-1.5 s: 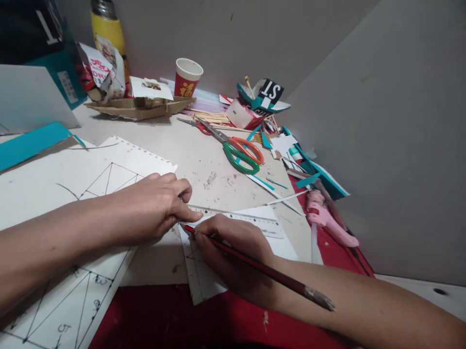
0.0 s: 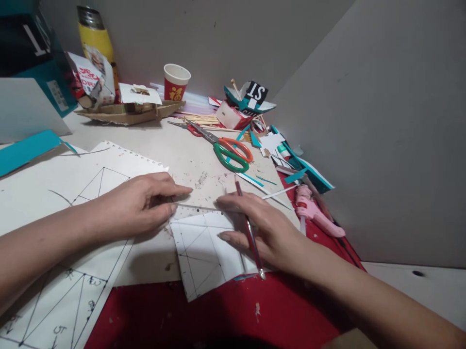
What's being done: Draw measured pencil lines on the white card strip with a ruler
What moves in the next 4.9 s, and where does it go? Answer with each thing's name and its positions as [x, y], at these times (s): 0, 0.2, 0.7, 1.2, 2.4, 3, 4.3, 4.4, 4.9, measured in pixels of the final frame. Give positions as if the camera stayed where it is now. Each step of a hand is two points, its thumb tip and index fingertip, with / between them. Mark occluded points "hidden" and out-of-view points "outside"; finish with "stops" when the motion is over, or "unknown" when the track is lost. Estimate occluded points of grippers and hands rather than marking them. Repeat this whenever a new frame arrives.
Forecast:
red pencil: [249, 226] [249, 226] [257, 193] [236, 231] [268, 228] hidden [194, 227] [194, 227] [228, 188]
clear plastic ruler: [216, 210] [214, 212] [219, 183] stops
white card strip with pencil lines: [227, 248] [231, 248] [237, 247] [237, 258] [186, 216] [169, 212] [140, 165] [139, 166] [152, 164]
left hand: [175, 206]/[193, 197] [177, 222]/[186, 197] [174, 230]/[175, 211] [174, 233]/[175, 213] [185, 200]/[189, 186] [179, 189]/[181, 162] [118, 128]/[121, 131] [119, 129]/[122, 132] [133, 151]/[129, 130]
right hand: [225, 232]/[219, 207] [225, 232]/[219, 212] [238, 190]/[228, 171] [216, 260]/[205, 210] [261, 217]/[246, 198] unknown

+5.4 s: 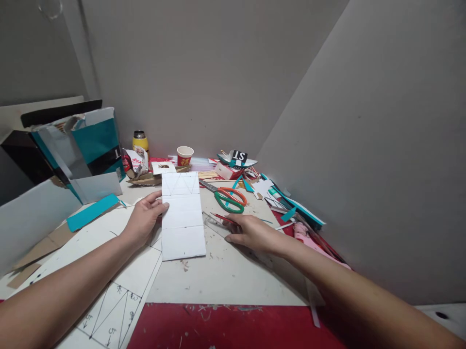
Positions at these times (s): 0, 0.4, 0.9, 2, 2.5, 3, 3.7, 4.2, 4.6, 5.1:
red pencil: [226, 221] [227, 221] [251, 203] [283, 198] [285, 208] [281, 206] [285, 203] [257, 242] [243, 272] [248, 303]
clear plastic ruler: [226, 228] [227, 227] [246, 212] [250, 213] [257, 224] [258, 228] [263, 218] [242, 269] [229, 276] [227, 293]
white card strip with pencil lines: [182, 213] [184, 211] [182, 214] [213, 202] [217, 215] [219, 240] [203, 234] [204, 245] stops
left hand: [173, 204]/[171, 191] [174, 205]/[170, 189] [175, 206]/[172, 191] [188, 217]/[189, 208] [197, 235]/[198, 225] [193, 224]/[193, 227] [196, 233]/[183, 238] [199, 222]/[187, 237] [209, 248]/[201, 252] [196, 227]/[192, 244]
right hand: [228, 238]/[226, 229] [227, 235]/[229, 229] [233, 210]/[238, 219] [255, 195]/[262, 206] [261, 204]/[267, 214] [254, 205]/[268, 214] [253, 200]/[259, 209] [234, 260]/[220, 245] [229, 296]/[208, 249] [245, 299]/[220, 282]

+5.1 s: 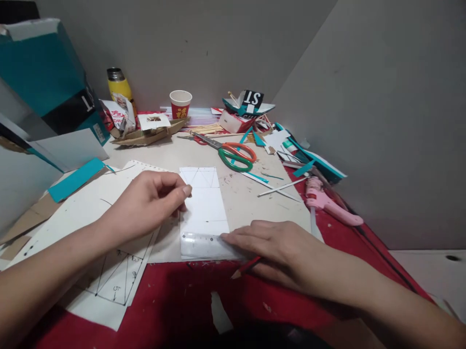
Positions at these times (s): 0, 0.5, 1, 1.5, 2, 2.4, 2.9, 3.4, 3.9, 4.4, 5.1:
red pencil: [253, 263] [247, 268] [248, 269] [281, 236] [309, 199] [286, 201] [305, 185] [295, 196] [332, 181] [330, 182] [334, 179]
clear plastic ruler: [227, 246] [228, 250] [228, 251] [248, 228] [279, 205] [276, 204] [292, 198] [284, 206] [308, 195] [315, 191] [320, 188]
white card strip with pencil lines: [203, 209] [203, 209] [203, 209] [203, 209] [204, 210] [210, 215] [219, 159] [208, 198] [237, 169] stops
left hand: [193, 191]/[188, 210] [214, 294]/[214, 269] [223, 303]/[221, 277] [194, 228]/[195, 221] [192, 204]/[197, 168] [199, 186]/[195, 175] [172, 152]/[168, 145] [165, 185]/[166, 181] [143, 188]/[146, 166] [144, 192]/[143, 186] [144, 170]/[143, 164]
right hand: [247, 257]/[222, 242] [250, 257]/[222, 247] [253, 260]/[225, 247] [258, 242]/[242, 219] [274, 220]/[258, 199] [259, 212]/[244, 200] [268, 194]/[264, 190] [260, 210]/[258, 202] [282, 195]/[287, 188] [282, 197]/[284, 184] [283, 199]/[289, 187]

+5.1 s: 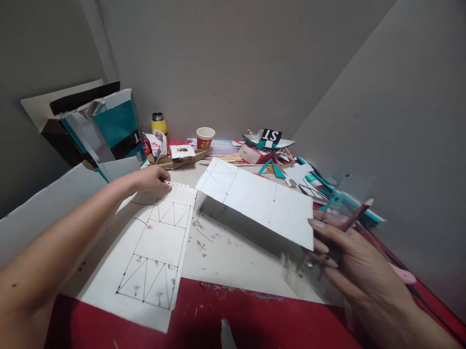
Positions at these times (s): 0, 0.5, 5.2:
red pencil: [351, 220] [361, 221] [306, 235]
clear plastic ruler: [338, 227] [350, 227] [289, 227]
white card strip with pencil lines: [256, 201] [263, 198] [220, 245]
paper sheet with ink diagram: [149, 242] [171, 220] [187, 238]
left hand: [172, 188]/[171, 183] [162, 171]/[154, 170] [187, 216]/[180, 210]
right hand: [299, 232]/[308, 222] [308, 222]/[316, 217] [268, 235]/[267, 237]

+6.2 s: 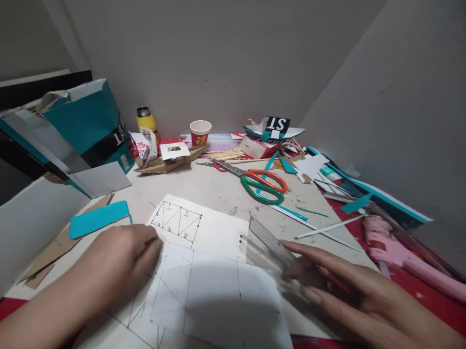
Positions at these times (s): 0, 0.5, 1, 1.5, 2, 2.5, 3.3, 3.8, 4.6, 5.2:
red pencil: [331, 278] [332, 281] [315, 339] [339, 310] [342, 309] [316, 280] [293, 300] [333, 274] [346, 275] [331, 277]
clear plastic ruler: [290, 267] [290, 266] [247, 293] [242, 302] [230, 284] [221, 268] [211, 271] [211, 266] [215, 261] [216, 261]
white card strip with pencil lines: [215, 296] [214, 295] [224, 295] [224, 295] [214, 270] [217, 281] [218, 290] [216, 288] [221, 288] [224, 289]
left hand: [158, 246]/[150, 263] [178, 248]/[171, 231] [249, 291]/[230, 258] [232, 300]/[224, 302] [233, 311]/[258, 303] [210, 272]/[215, 256] [199, 274]/[206, 261] [221, 271]/[217, 276] [224, 268]/[223, 269] [225, 269]/[229, 269]
right hand: [301, 284]/[281, 244] [297, 283]/[280, 246] [291, 345]/[254, 290] [298, 330]/[272, 316] [284, 313]/[269, 313] [285, 278]/[268, 268] [284, 315]/[260, 273] [294, 268]/[281, 270] [299, 269]/[285, 268] [294, 273]/[280, 274]

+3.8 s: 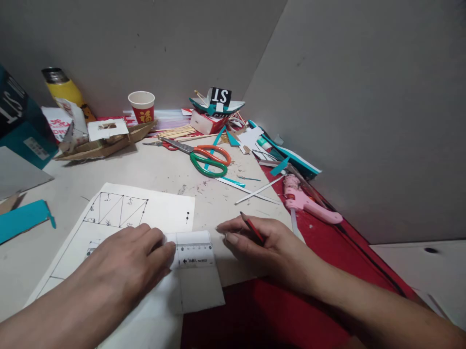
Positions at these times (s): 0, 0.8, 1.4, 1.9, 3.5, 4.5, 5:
red pencil: [254, 231] [261, 229] [253, 233] [251, 239] [244, 236] [252, 238] [249, 224]
clear plastic ruler: [157, 253] [158, 247] [159, 247] [158, 247] hidden [177, 275] [179, 264]
left hand: [165, 255]/[164, 260] [165, 252]/[170, 252] [166, 253]/[173, 250] [168, 248]/[170, 254] unknown
right hand: [226, 234]/[219, 238] [229, 234]/[222, 235] [226, 238]/[218, 241] [225, 245]/[217, 250] [221, 243]/[215, 250] [219, 261]/[224, 276] [221, 238]/[229, 257]

